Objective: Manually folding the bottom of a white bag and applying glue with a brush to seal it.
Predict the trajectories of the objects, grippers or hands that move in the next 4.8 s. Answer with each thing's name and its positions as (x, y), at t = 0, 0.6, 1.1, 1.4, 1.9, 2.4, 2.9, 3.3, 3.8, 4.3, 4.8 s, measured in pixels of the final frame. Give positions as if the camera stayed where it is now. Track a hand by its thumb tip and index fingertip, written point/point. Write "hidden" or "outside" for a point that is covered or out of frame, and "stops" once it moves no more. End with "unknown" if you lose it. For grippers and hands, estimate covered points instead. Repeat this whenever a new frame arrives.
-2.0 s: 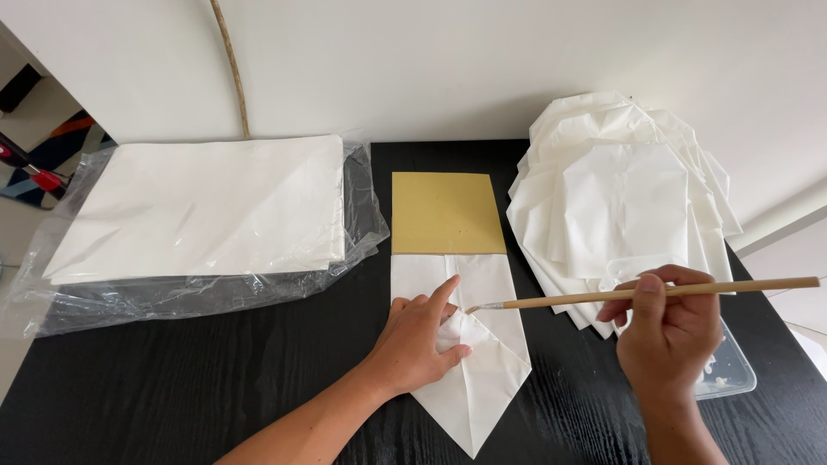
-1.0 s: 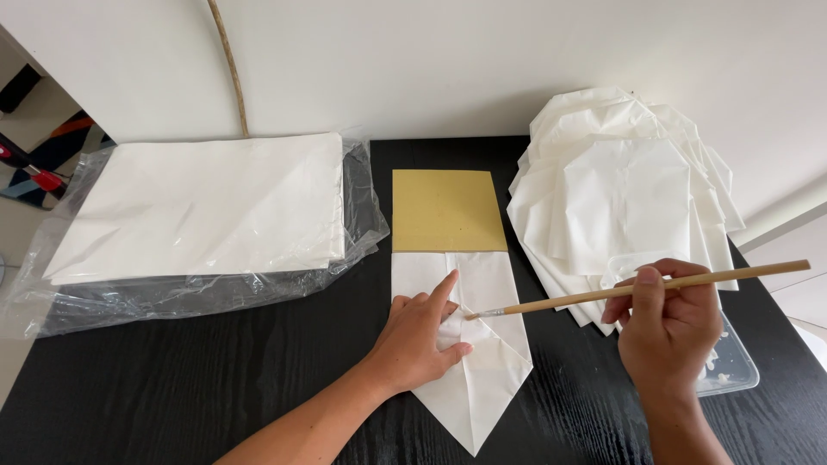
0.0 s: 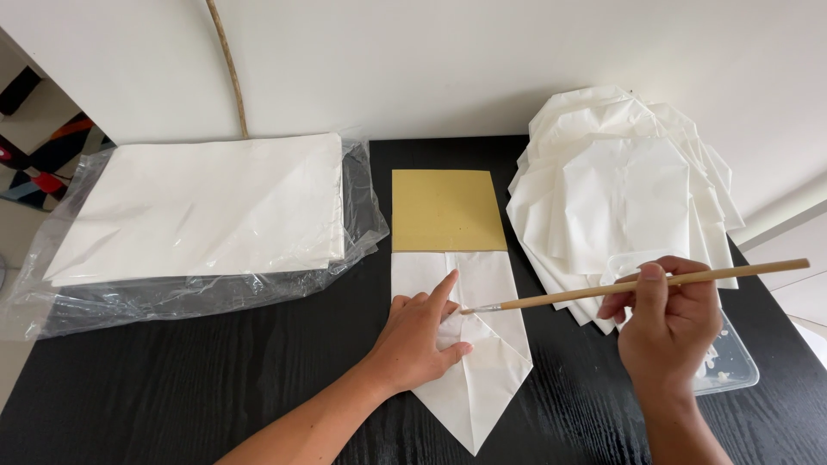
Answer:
long wooden glue brush: (636, 287) (646, 283) (717, 360) (764, 410) (698, 395) (695, 380) stops
white paper bag with yellow cardboard insert: (455, 296) (457, 296) (459, 295) (462, 301) (464, 307) (462, 306) (462, 316) (459, 314) (458, 305) (454, 301) (454, 316)
left hand: (472, 349)/(456, 274) (473, 350)/(438, 257) (473, 351)/(451, 262) (472, 354)/(467, 275) (495, 425)/(485, 336) (521, 448)/(483, 345) (511, 437)/(487, 348) (461, 464)/(451, 347) outside/(448, 356) (451, 456)/(447, 369) outside/(470, 446)
right hand: (652, 265)/(645, 274) (666, 261)/(663, 268) unknown

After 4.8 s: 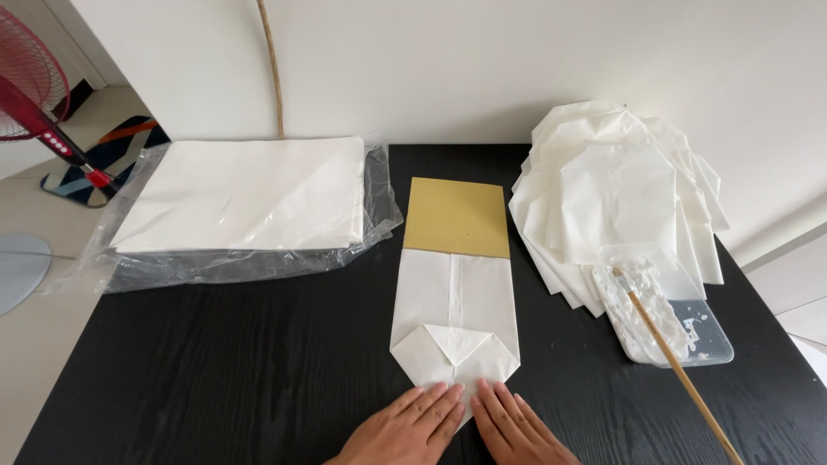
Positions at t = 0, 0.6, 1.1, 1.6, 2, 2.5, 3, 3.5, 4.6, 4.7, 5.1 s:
white paper bag with yellow cardboard insert: (455, 292) (457, 303) (452, 326) (450, 345) (452, 359) (450, 361) (455, 353) (448, 343) stops
left hand: (453, 459)/(465, 407) outside/(464, 432) outside outside outside outside/(445, 459) (447, 444)/(436, 442) (438, 446)/(430, 424) (446, 422)/(417, 423) (451, 418)/(420, 424) (454, 406)/(421, 417)
right hand: (475, 452)/(472, 399) outside/(466, 407) outside/(456, 444) outside outside outside/(476, 462) (455, 445)/(486, 448) (450, 420)/(492, 436) (475, 459)/(479, 438) (473, 454)/(479, 439) (458, 435)/(483, 438)

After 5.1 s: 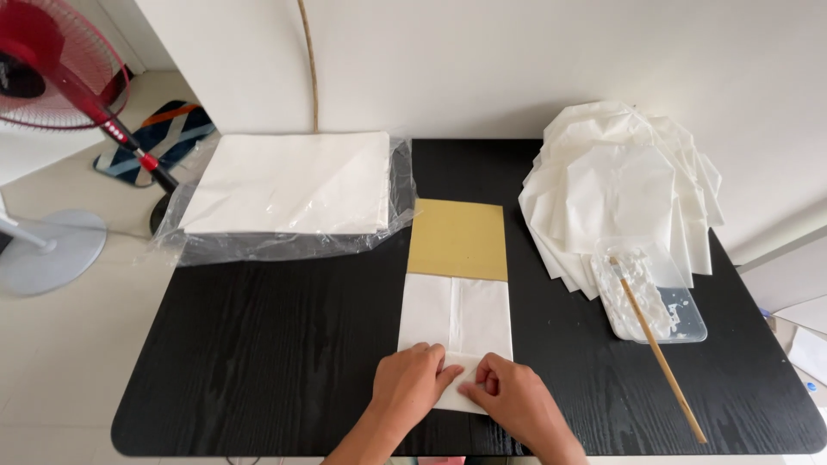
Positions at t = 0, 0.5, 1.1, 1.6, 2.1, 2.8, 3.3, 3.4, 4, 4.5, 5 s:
long wooden glue brush: (654, 345) (654, 345) (654, 345) (654, 345) (654, 345) (727, 348) (727, 353) (728, 353) (745, 356) (765, 374) (644, 352)
white paper bag with yellow cardboard insert: (456, 313) (453, 310) (461, 306) (458, 301) (465, 284) (462, 285) (451, 295) (450, 294) (455, 293) (464, 284) (463, 278)
left hand: (461, 365)/(433, 373) (455, 371)/(430, 373) (437, 388)/(426, 390) (451, 358)/(428, 366) (446, 367)/(437, 356) (430, 378)/(439, 379) (423, 390)/(408, 392) (423, 388)/(408, 391) (425, 387)/(411, 398) (435, 386)/(448, 390) (441, 381)/(440, 382)
right hand: (463, 387)/(483, 390) (480, 417)/(476, 391) (471, 404)/(482, 401) (463, 370)/(480, 378) unknown

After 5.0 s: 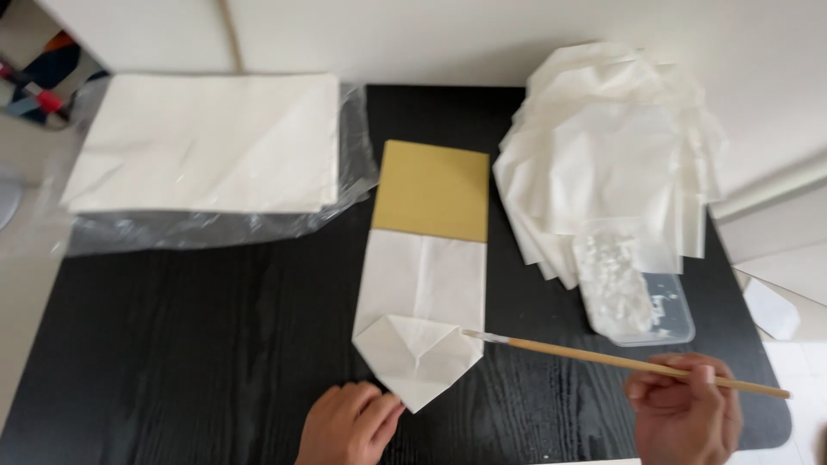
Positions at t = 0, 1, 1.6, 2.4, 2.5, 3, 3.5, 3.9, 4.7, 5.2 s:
long wooden glue brush: (624, 363) (534, 367) (528, 362) (548, 370) (547, 367) (524, 359) (535, 366) (556, 377) (541, 368) (567, 395)
left hand: (395, 401)/(394, 403) (401, 403)/(376, 331) (402, 402)/(374, 330) (403, 402)/(376, 329) (408, 405)/(375, 329) (404, 405)/(376, 327) (403, 405)/(377, 328) (410, 406)/(376, 327) stops
right hand: (700, 369)/(675, 369) (585, 361)/(573, 359) (576, 351)/(565, 355) (590, 351)/(575, 363) (594, 348)/(580, 360) (568, 339)/(552, 355) (578, 348)/(561, 362) (608, 358)/(592, 374) (593, 354)/(575, 371) (626, 376)/(608, 391)

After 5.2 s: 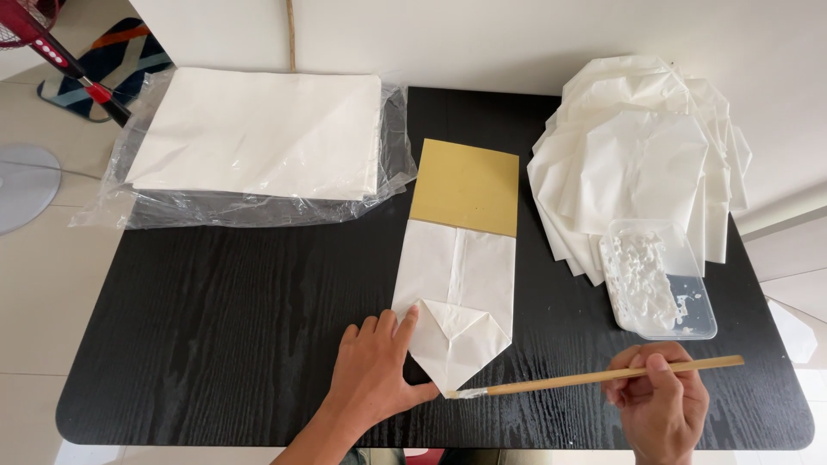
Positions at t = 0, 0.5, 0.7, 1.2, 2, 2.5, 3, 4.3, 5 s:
long wooden glue brush: (594, 377) (587, 369) (611, 370) (593, 377) (592, 376) (598, 373) (605, 370) (609, 403) (645, 423)
right hand: (654, 358)/(636, 371) (649, 346)/(621, 364) (676, 349)/(645, 368) (649, 350)/(624, 374) (658, 350)/(631, 373) (659, 350)/(634, 370) (669, 349)/(641, 369) (672, 414)/(661, 414) (704, 428)/(677, 430)

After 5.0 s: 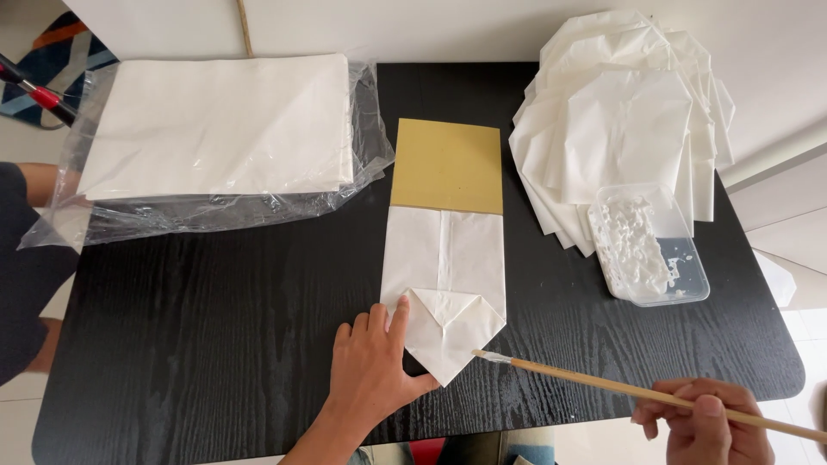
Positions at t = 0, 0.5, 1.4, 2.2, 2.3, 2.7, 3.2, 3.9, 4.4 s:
long wooden glue brush: (646, 394) (638, 406) (640, 411) (629, 403) (626, 406) (622, 406) (620, 407) (722, 332) (680, 329)
left hand: (445, 379)/(401, 301) (443, 379)/(401, 299) (445, 380)/(401, 300) (444, 381)/(402, 301) (444, 379)/(401, 300) (445, 380)/(401, 300) (448, 377)/(401, 300) (452, 352)/(402, 299) (442, 331)/(404, 309)
right hand: (706, 394)/(679, 398) (695, 404)/(669, 410) (699, 415)/(676, 421) (692, 404)/(667, 412) (673, 402)/(650, 410) (672, 402)/(645, 409) (676, 403)/(648, 413) (760, 367)/(747, 352) (668, 343)/(688, 333)

